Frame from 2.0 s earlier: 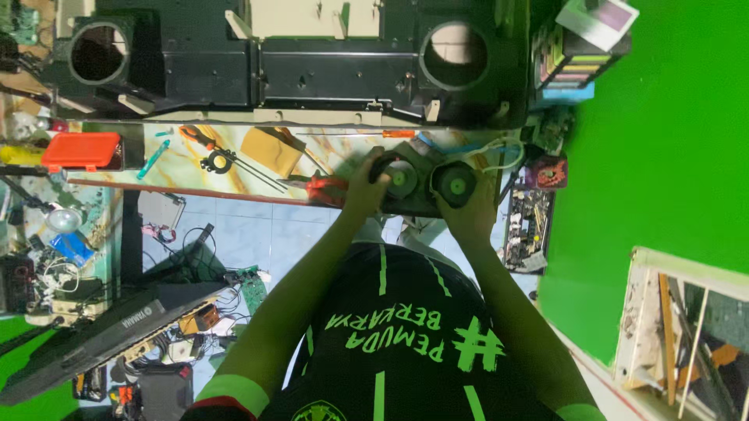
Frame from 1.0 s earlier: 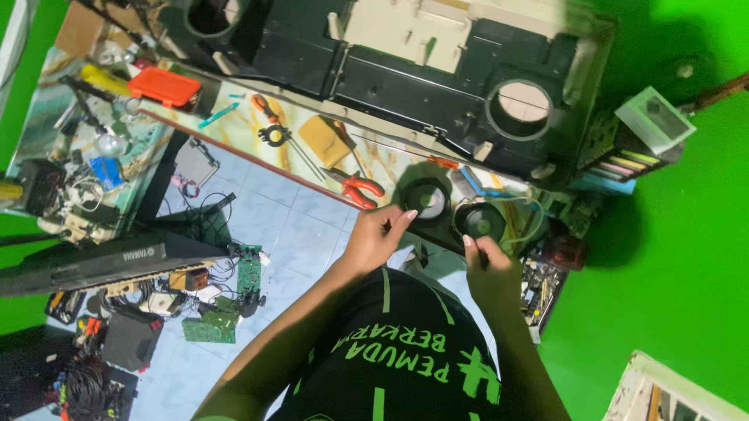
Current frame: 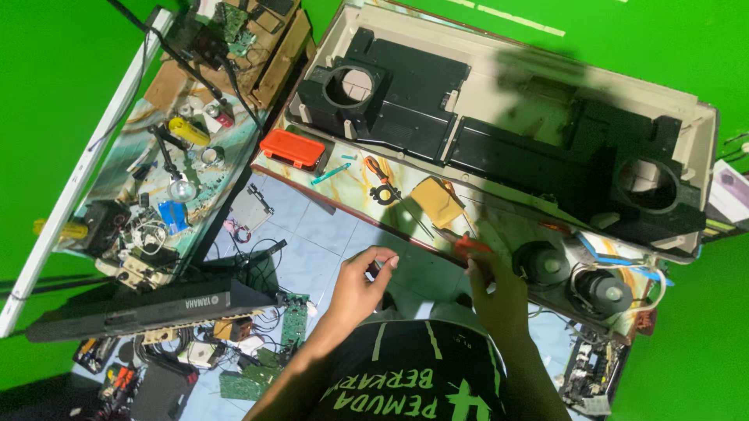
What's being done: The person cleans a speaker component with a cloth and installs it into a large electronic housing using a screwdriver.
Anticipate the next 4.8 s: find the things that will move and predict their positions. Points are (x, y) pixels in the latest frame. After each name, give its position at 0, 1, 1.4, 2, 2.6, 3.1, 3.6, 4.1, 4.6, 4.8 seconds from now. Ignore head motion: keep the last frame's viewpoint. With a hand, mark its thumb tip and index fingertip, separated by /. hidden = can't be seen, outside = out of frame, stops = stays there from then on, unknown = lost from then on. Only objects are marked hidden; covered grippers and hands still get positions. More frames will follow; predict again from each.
orange-handled screwdriver: (384, 180) (384, 180) (365, 146) (411, 110) (477, 104) (475, 106) (450, 116) (437, 101) (431, 50) (431, 48)
left hand: (394, 261)/(392, 257) (386, 161)/(380, 166) (385, 161)/(383, 163) (399, 117)/(405, 109) (417, 109)/(419, 89) (421, 105)/(419, 91) (417, 108)/(419, 87) (420, 82)/(432, 65) (427, 80)/(429, 74) (415, 90)/(425, 81)
right hand: (471, 266)/(472, 257) (397, 174)/(400, 172) (391, 175)/(394, 173) (403, 151)/(410, 140) (430, 90)/(431, 88) (432, 95)/(431, 95) (426, 115)/(426, 111) (422, 118)/(421, 108) (424, 20)/(426, 5) (423, 24)/(420, 4)

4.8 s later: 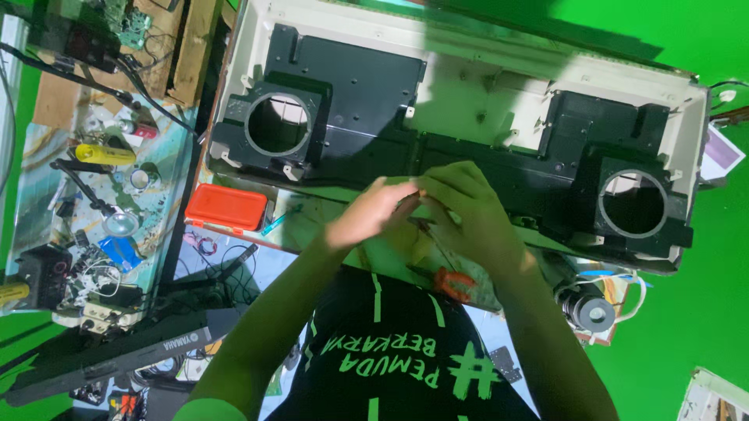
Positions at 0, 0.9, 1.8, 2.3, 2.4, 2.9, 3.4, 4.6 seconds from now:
orange-handled screwdriver: (432, 186) (429, 183) (434, 187) (438, 183) (443, 184) (428, 171) (466, 166) (466, 169)
left hand: (410, 204)/(422, 192) (417, 194)/(431, 173) (416, 190)/(426, 189) (410, 205)/(420, 190) (412, 200)/(423, 187) (414, 188)/(421, 180) (407, 185)/(416, 161) (405, 192)/(403, 183)
right hand: (426, 197)/(420, 174) (425, 191)/(427, 166) (425, 199)/(427, 150) (412, 195)/(419, 150) (423, 176)/(421, 143) (438, 192)/(437, 174) (425, 183)/(423, 176) (421, 182)/(420, 177)

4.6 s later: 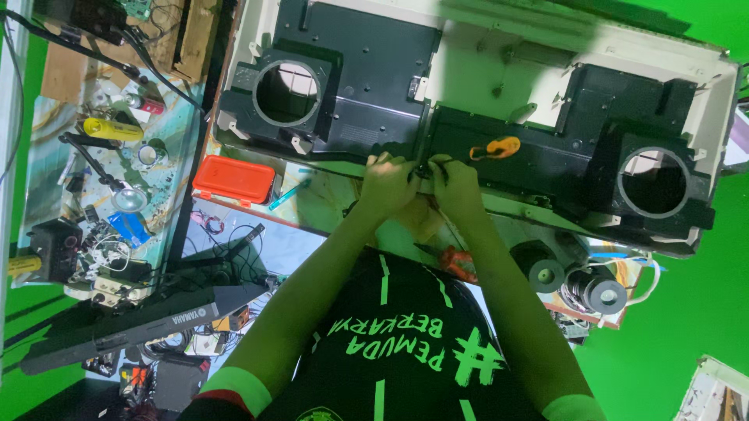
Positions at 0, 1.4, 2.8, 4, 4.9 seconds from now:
orange-handled screwdriver: (482, 152) (453, 154) (460, 145) stops
left hand: (416, 175)/(414, 166) (434, 166)/(435, 159) (410, 169)/(427, 153) (409, 168)/(428, 154) (425, 167)/(436, 160)
right hand: (433, 165)/(432, 160) (456, 170)/(469, 140) (450, 153)/(457, 133) (446, 154)/(453, 137) (447, 157)/(453, 142)

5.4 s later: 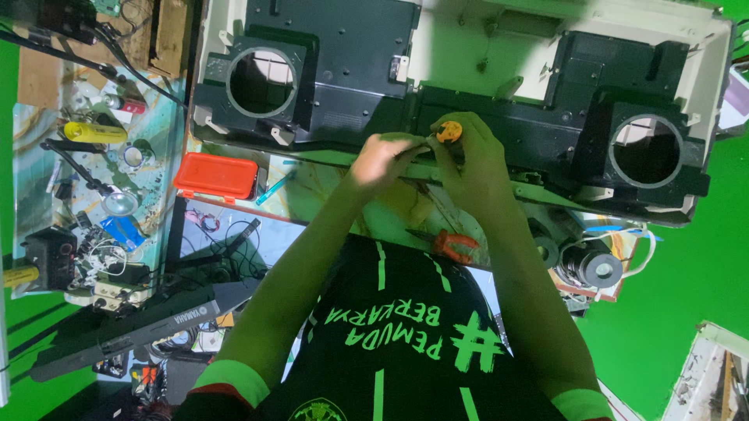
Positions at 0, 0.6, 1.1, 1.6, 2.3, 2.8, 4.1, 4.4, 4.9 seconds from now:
orange-handled screwdriver: (445, 134) (448, 134) (450, 132) (474, 140) (527, 93) (358, 183) (295, 227) (402, 244) (499, 202)
screw box with orange lid: (217, 177) (217, 177) (217, 177) (217, 177) (217, 177) (217, 177) (260, 220) (244, 170) (244, 170)
left hand: (416, 153)/(424, 144) (409, 158)/(425, 144) (405, 160)/(420, 144) (419, 165)/(419, 137) (409, 165)/(416, 153) (353, 201)/(359, 188) (279, 257)/(287, 237) (354, 262)/(361, 248) (429, 187)/(435, 172)
right hand: (434, 143)/(438, 126) (436, 142)/(442, 125) (439, 141)/(444, 124) (457, 144)/(465, 129) (480, 127)/(467, 130) (363, 216)/(370, 205) (291, 249)/(289, 245) (370, 251)/(367, 245) (450, 191)/(450, 185)

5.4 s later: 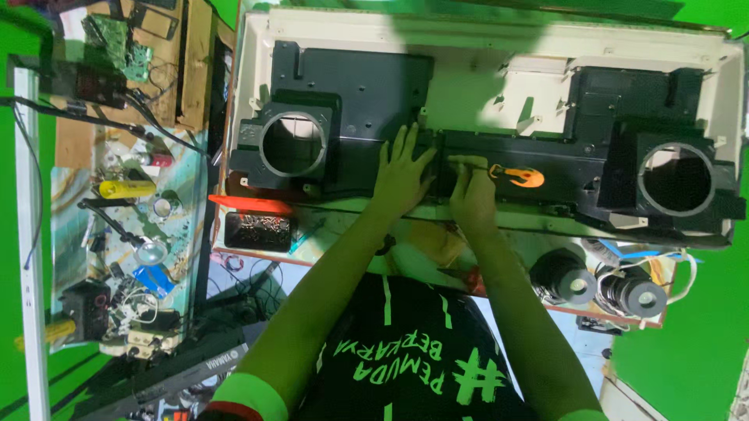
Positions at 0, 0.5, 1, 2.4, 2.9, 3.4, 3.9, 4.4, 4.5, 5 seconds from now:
orange-handled screwdriver: (502, 172) (502, 179) (493, 187) (491, 192) (487, 174) (475, 146) (470, 158) (471, 154) (467, 157) (457, 161)
left hand: (431, 179)/(433, 147) (433, 171)/(434, 148) (432, 172)/(432, 151) (434, 170)/(431, 153) (432, 173)/(432, 153) (464, 174)/(471, 132) (459, 168)/(467, 142) (460, 168)/(463, 141) (458, 169)/(464, 141) (456, 174)/(467, 153)
right hand: (461, 169)/(457, 159) (461, 173)/(458, 165) (453, 182)/(452, 171) (456, 183)/(461, 184) (453, 175)/(454, 169) (451, 180)/(452, 176) (473, 173)/(482, 144) (451, 163)/(462, 130) (456, 156)/(460, 123) (456, 169)/(459, 126)

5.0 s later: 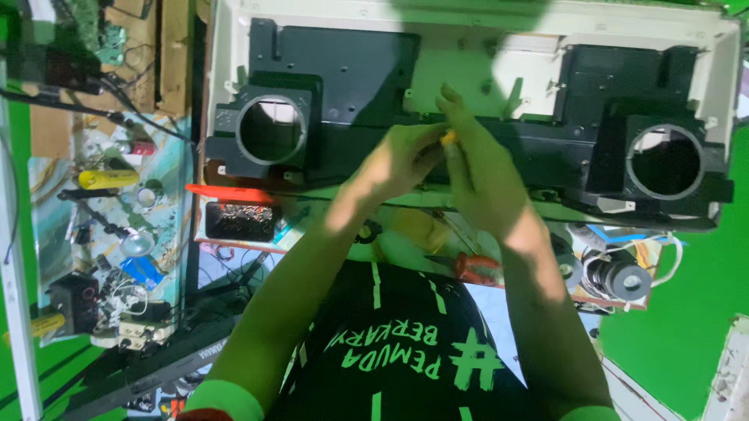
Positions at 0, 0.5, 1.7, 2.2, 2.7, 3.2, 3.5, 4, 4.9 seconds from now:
orange-handled screwdriver: (448, 138) (454, 144) (478, 157) (462, 137) (520, 116) (554, 152) (470, 149) (282, 242) (400, 253)
left hand: (447, 152)/(459, 130) (447, 155)/(456, 134) (447, 158)/(451, 144) (451, 148)/(451, 130) (430, 190)/(431, 155) (411, 238)/(411, 224) (376, 266)/(382, 279) (296, 293)/(303, 303) (323, 292)/(331, 273)
right hand: (447, 146)/(450, 99) (449, 146)/(457, 115) (461, 145)/(477, 84) (444, 160)/(449, 150) (447, 173)/(447, 167) (456, 212)/(457, 205) (419, 253)/(414, 251) (312, 300)/(323, 301) (332, 272)/(334, 269)

